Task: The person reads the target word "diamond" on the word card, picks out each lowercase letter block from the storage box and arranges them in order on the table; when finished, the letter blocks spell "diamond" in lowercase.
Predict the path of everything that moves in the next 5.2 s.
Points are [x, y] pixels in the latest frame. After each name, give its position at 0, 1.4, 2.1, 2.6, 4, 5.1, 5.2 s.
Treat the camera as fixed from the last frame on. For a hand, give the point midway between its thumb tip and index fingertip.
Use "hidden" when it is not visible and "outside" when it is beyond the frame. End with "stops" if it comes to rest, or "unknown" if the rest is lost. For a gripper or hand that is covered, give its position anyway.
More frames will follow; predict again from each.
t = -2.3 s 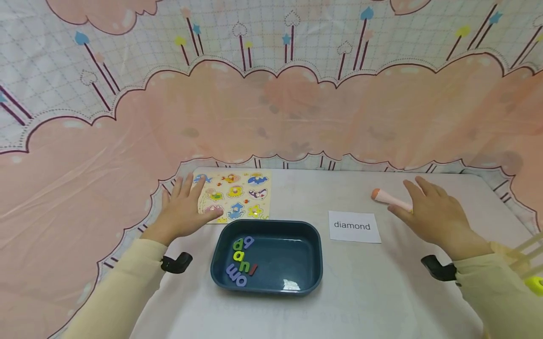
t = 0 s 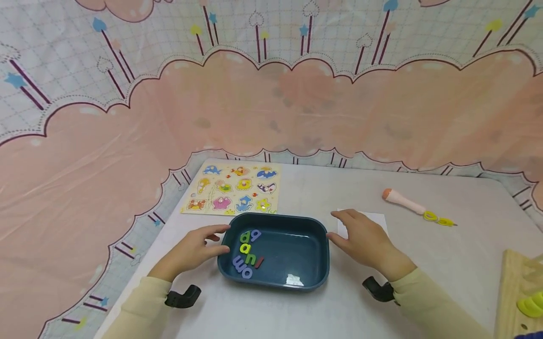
right hand: [326, 224] [272, 227] [253, 231] [245, 234] [237, 243] stops

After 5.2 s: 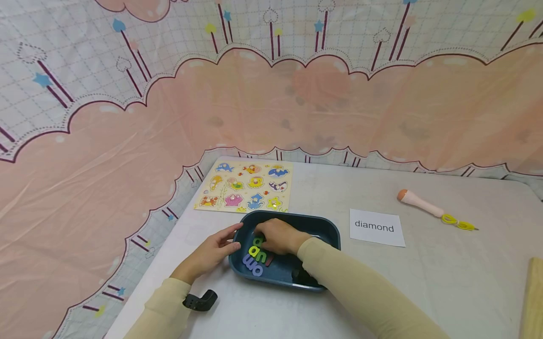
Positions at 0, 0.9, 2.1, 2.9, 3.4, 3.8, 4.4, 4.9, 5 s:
green letter d block: [258, 242] [257, 236] [304, 223] [349, 224] [358, 231] [358, 239] [357, 243] stops
right hand: [252, 240] [248, 238] [298, 222] [344, 224] [353, 230] [352, 236] [350, 242] stops

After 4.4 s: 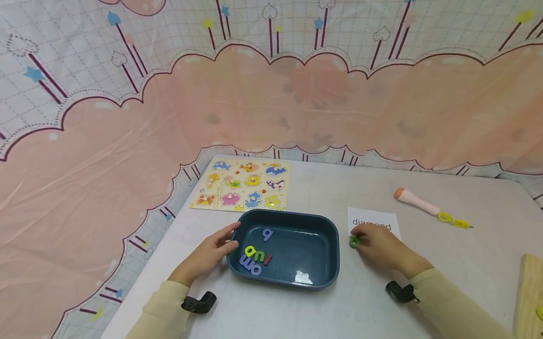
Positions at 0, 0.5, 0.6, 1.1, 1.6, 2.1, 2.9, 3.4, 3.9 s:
right hand: [347, 240] [347, 241] [347, 241] [351, 228] [322, 222] [287, 229] [265, 238] [262, 245] [258, 253]

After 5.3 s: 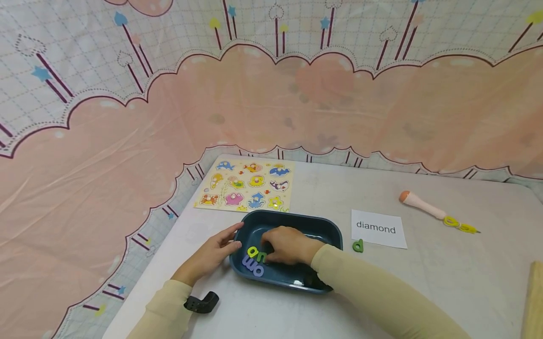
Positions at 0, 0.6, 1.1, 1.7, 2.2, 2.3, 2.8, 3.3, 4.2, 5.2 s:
red letter i block: [266, 258] [266, 258] hidden hidden hidden hidden hidden [269, 247] [297, 224] [352, 226]
right hand: [257, 254] [258, 254] [261, 252] [262, 250] [264, 252] [264, 252] [262, 252] [262, 246] [290, 226] [345, 228]

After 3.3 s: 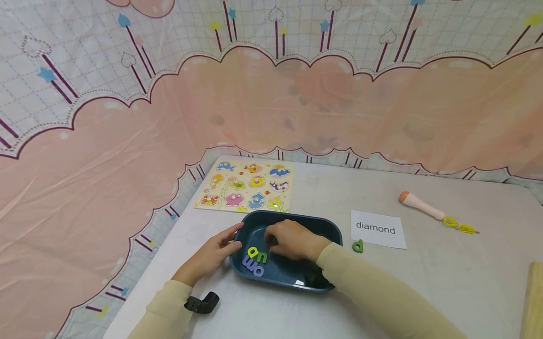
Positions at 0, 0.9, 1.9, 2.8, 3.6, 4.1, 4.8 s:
red letter i block: [269, 247] [297, 224] [352, 226] [371, 241] [368, 244] stops
right hand: [262, 246] [290, 226] [344, 229] [362, 244] [358, 247] stops

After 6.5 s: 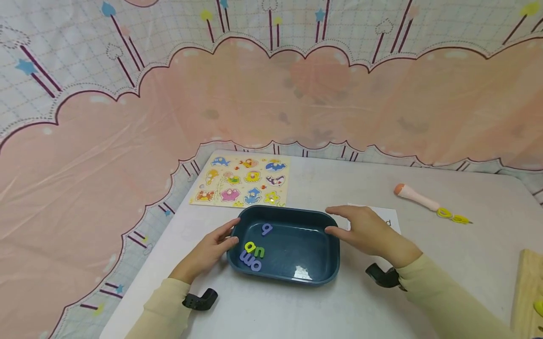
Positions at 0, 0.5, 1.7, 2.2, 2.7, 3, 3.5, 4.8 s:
right hand: [321, 220] [302, 219] [273, 227] [266, 227] [253, 232] [248, 234] [246, 238] [241, 244]

